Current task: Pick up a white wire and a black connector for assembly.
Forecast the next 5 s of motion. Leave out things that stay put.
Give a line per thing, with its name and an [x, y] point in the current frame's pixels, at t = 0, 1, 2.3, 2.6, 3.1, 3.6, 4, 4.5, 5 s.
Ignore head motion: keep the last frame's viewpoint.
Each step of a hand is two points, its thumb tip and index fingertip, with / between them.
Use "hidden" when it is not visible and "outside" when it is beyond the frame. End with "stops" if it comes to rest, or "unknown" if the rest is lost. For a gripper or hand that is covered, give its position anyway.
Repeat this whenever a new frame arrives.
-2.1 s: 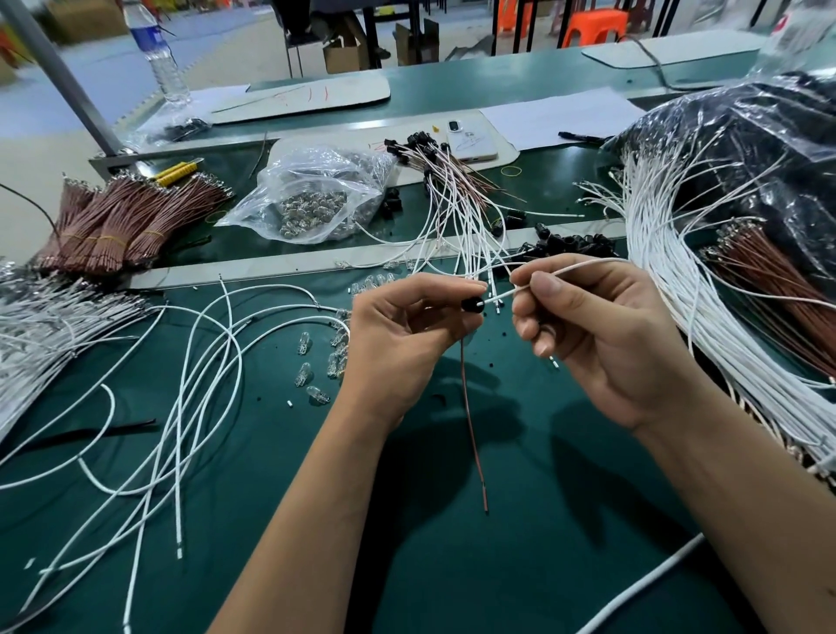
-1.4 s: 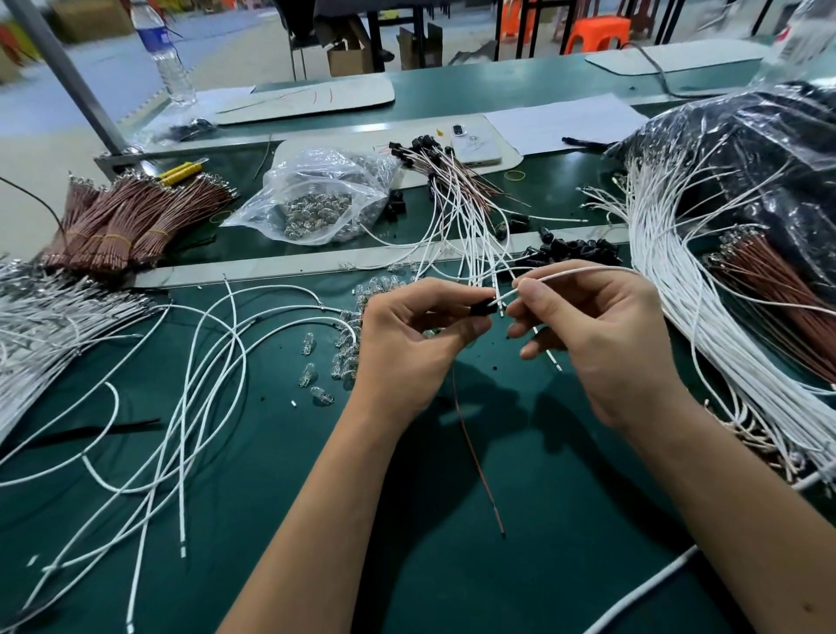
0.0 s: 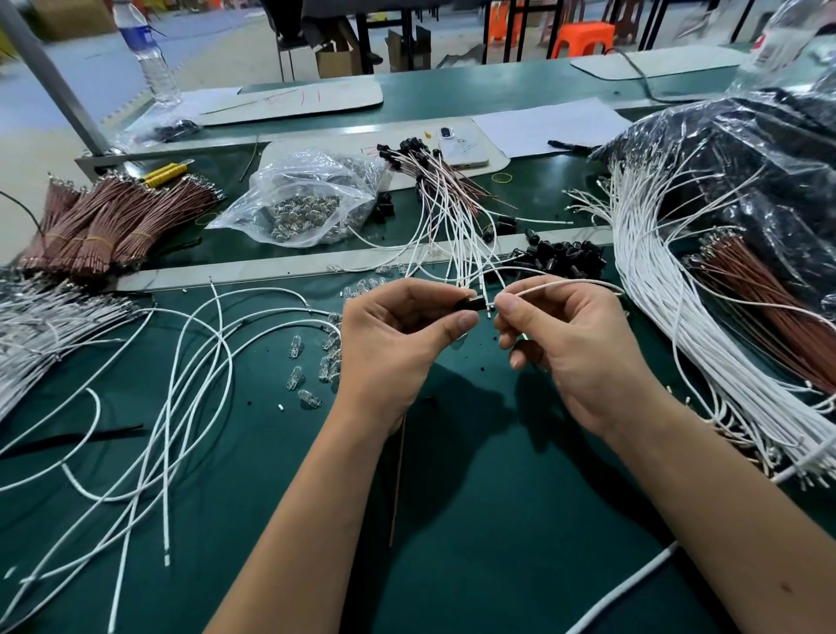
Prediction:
small black connector: [474, 305] [480, 310] [482, 305] [481, 304] [483, 309] [497, 311] [484, 305] [495, 196] [451, 249]
long white wire: [577, 281] [577, 282] [575, 283] [576, 281] [573, 280] [575, 273] [562, 270] [467, 296] [487, 349]
short brown wire: [398, 464] [394, 469] [412, 471] [412, 469] [409, 471] [425, 480] [423, 448] [486, 311] [485, 382]
left hand: [476, 323]/[462, 300] [476, 328]/[471, 306] [480, 324]/[468, 301] [480, 324]/[468, 302] [481, 327]/[471, 306] [500, 329]/[486, 312] [488, 320]/[476, 315] [451, 387]/[437, 383] [458, 290]/[452, 316]
right hand: [496, 302]/[498, 304] [502, 297]/[502, 300] [505, 297]/[501, 296] [512, 293]/[511, 294] [497, 297]/[499, 301] [508, 281]/[513, 297] [494, 296]/[492, 302] [499, 176]/[488, 194] [445, 226]/[452, 249]

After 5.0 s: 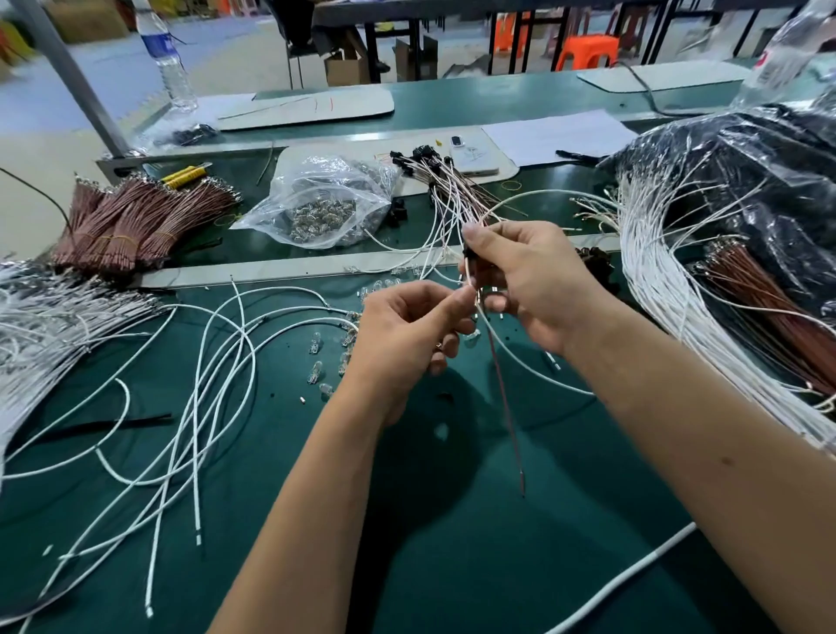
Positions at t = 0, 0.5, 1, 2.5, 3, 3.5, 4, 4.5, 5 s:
small black connector: [469, 251] [469, 265] [519, 240] [486, 294] [494, 292] [469, 326] stops
long white wire: [503, 346] [461, 366] [435, 435] [458, 501] [459, 492] [451, 492] [452, 493] [456, 494] [436, 492]
short brown wire: [500, 379] [491, 379] [511, 357] [485, 419] [484, 425] [485, 447] [489, 439] [494, 439] [504, 442]
left hand: [476, 290]/[471, 314] [473, 329]/[451, 343] [452, 396]/[441, 399] [482, 323]/[471, 293] [485, 328]/[471, 312] [480, 310]/[477, 298] [481, 312]/[476, 292] [475, 303]/[465, 290] [485, 311]/[468, 290]
right hand: [464, 229]/[470, 251] [463, 244]/[468, 269] [519, 219]/[521, 242] [480, 310]/[486, 307] [482, 308]/[483, 315] [462, 333]/[465, 346] [459, 333]/[461, 341] [463, 335]/[469, 346] [465, 326]/[469, 343]

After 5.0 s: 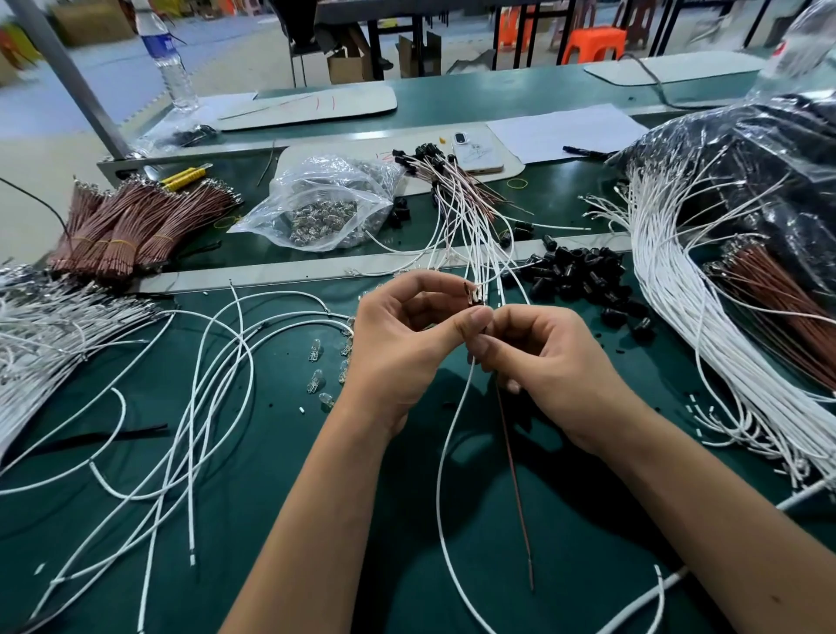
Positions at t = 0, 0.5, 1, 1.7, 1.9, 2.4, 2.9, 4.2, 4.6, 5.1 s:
small black connector: [477, 332] [477, 335] [487, 335] [479, 328] [483, 318] [480, 313] [486, 316] [480, 305] [480, 311] [492, 317]
long white wire: [439, 510] [442, 509] [437, 512] [400, 519] [395, 520] [399, 511] [401, 509] [409, 510] [401, 506] [402, 507]
short brown wire: [511, 457] [515, 451] [513, 453] [490, 455] [479, 447] [479, 440] [482, 432] hidden hidden hidden
left hand: [490, 318]/[472, 296] [492, 320]/[471, 293] [499, 326]/[483, 301] [481, 308]/[476, 308] [478, 306]/[476, 304] [474, 306]/[471, 295] [478, 312]/[477, 297] [465, 296]/[467, 296] [469, 301]/[475, 292] [484, 306]/[488, 295]
right hand: [469, 334]/[474, 351] [475, 343]/[465, 348] [471, 357]/[486, 365] [473, 351]/[469, 345] [481, 343]/[469, 331] [481, 332]/[477, 323] [485, 326]/[504, 297] [485, 322]/[491, 321] [481, 328]/[482, 324] [476, 331]/[481, 328]

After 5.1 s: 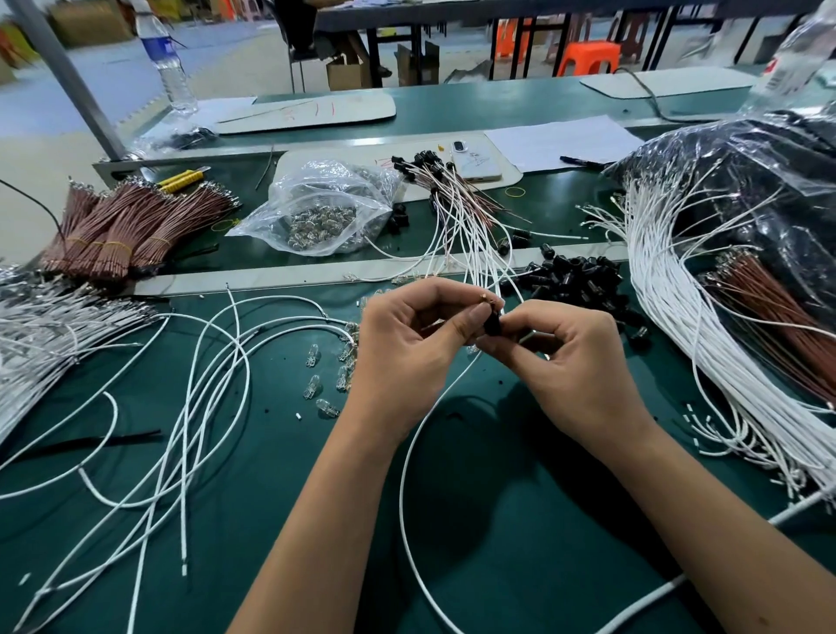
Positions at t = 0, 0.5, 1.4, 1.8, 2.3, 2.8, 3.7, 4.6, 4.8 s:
left hand: [484, 313]/[488, 303] [493, 334]/[487, 316] [493, 338]/[485, 316] [493, 332]/[482, 314] [494, 349]/[478, 327] [496, 347]/[475, 322] [500, 350]/[474, 320] [479, 330]/[471, 319] [472, 343]/[474, 325]
right hand: [476, 339]/[481, 335] [477, 338]/[486, 347] [475, 347]/[480, 344] [473, 346]/[480, 351] [476, 348]/[483, 352] [478, 342]/[484, 352] [476, 346]/[491, 359] [478, 338]/[477, 326] [484, 328]/[483, 317]

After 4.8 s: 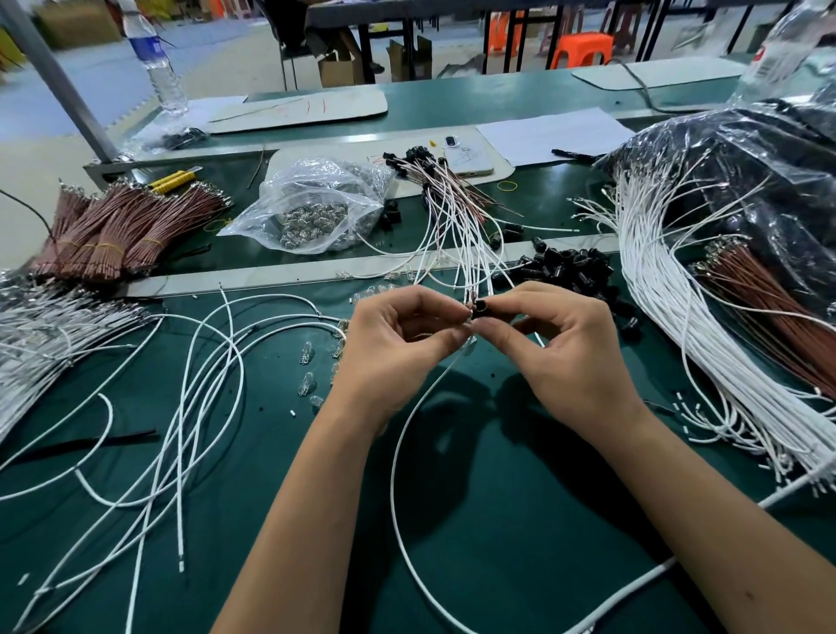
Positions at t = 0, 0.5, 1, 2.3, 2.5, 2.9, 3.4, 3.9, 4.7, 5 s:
long white wire: [393, 516] [392, 519] [402, 521] [419, 536] [419, 538] [411, 539] [410, 536] [410, 536] [425, 539] [424, 541]
left hand: [463, 337]/[464, 319] [472, 340]/[463, 331] [470, 337]/[468, 326] [465, 328]/[464, 329] [463, 328]/[464, 329] [480, 326]/[468, 328] [472, 329]/[463, 326] [471, 326]/[466, 325] [476, 323]/[469, 326] [478, 318]/[473, 321]
right hand: [475, 322]/[474, 311] [465, 334]/[470, 311] [465, 335]/[474, 314] [468, 330]/[475, 308] [468, 329]/[475, 309] [473, 323]/[483, 306] [468, 329]/[477, 313] [469, 330]/[478, 312] [475, 323]/[482, 304] [479, 318]/[484, 297]

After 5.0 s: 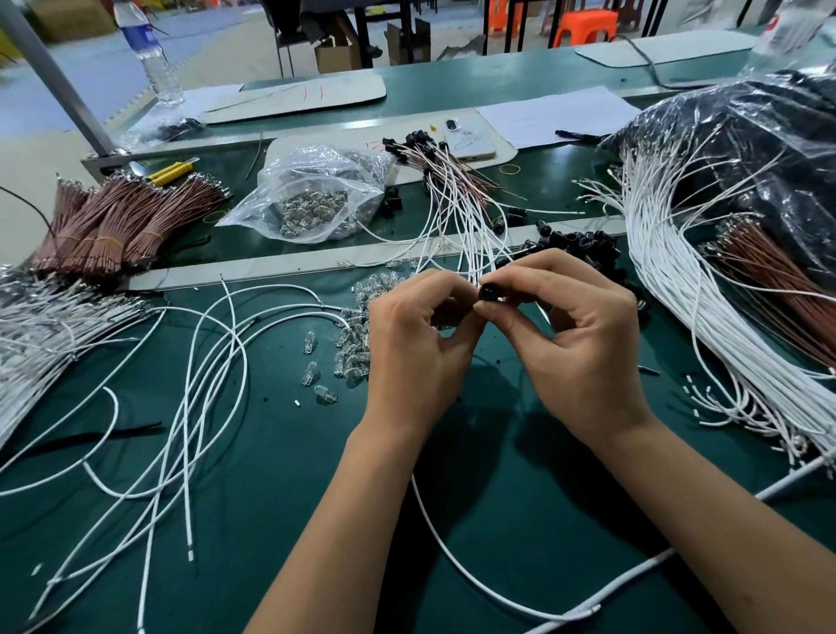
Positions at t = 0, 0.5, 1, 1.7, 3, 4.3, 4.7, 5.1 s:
left hand: [481, 303]/[476, 306] [475, 307]/[470, 313] [468, 312]/[470, 313] [470, 310]/[470, 312] [474, 308]/[478, 315] [491, 308]/[478, 280] [476, 304]/[472, 294] [482, 306]/[473, 305]
right hand: [483, 303]/[487, 281] [476, 309]/[480, 290] [477, 311]/[481, 292] [476, 309]/[480, 288] [480, 305]/[487, 286] [485, 300]/[508, 261] [479, 302]/[485, 267] [484, 302]/[486, 282]

